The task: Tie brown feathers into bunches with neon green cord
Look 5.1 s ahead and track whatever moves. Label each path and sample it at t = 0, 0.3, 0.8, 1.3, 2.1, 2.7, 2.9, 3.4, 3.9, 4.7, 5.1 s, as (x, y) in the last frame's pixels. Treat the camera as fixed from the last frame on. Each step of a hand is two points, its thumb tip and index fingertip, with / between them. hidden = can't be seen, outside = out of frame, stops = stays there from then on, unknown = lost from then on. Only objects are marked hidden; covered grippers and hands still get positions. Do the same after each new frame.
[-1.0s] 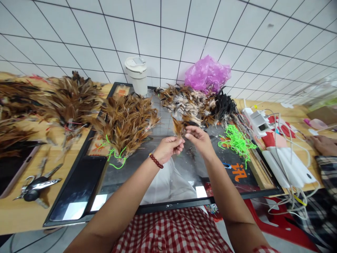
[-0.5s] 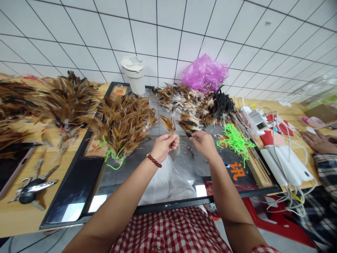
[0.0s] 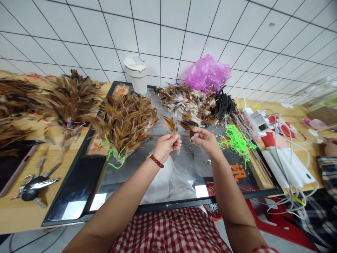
small bunch of brown feathers: (172, 127) (175, 128) (178, 129) (165, 124) (175, 128) (169, 123) (167, 123) (173, 126) (177, 128) (175, 127) (172, 125)
left hand: (180, 135)/(180, 137) (182, 136)/(182, 140) (185, 139)/(184, 141) (173, 129)/(173, 131) (182, 136)/(181, 139) (176, 130)/(175, 133) (175, 129)/(174, 132) (178, 134)/(177, 136) (180, 137)/(180, 141) (181, 135)/(179, 139) (179, 133)/(178, 135)
right hand: (191, 137)/(193, 132) (187, 138)/(190, 136) (184, 136)/(188, 135) (184, 140)/(186, 140) (184, 137)/(185, 139) (189, 137)/(185, 134) (180, 139)/(177, 136) (183, 138)/(179, 139) (184, 139)/(180, 139) (193, 135)/(189, 135) (189, 136)/(190, 132)

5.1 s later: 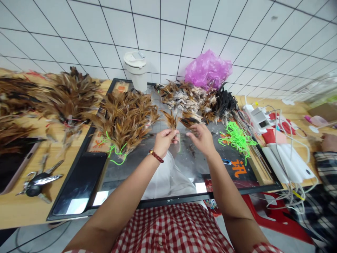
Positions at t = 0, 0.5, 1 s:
small bunch of brown feathers: (172, 122) (179, 127) (175, 126)
left hand: (180, 130)/(179, 133) (186, 137)/(184, 139) (183, 135)/(182, 139)
right hand: (189, 133)/(190, 130) (193, 128)/(192, 131) (186, 133)/(184, 133)

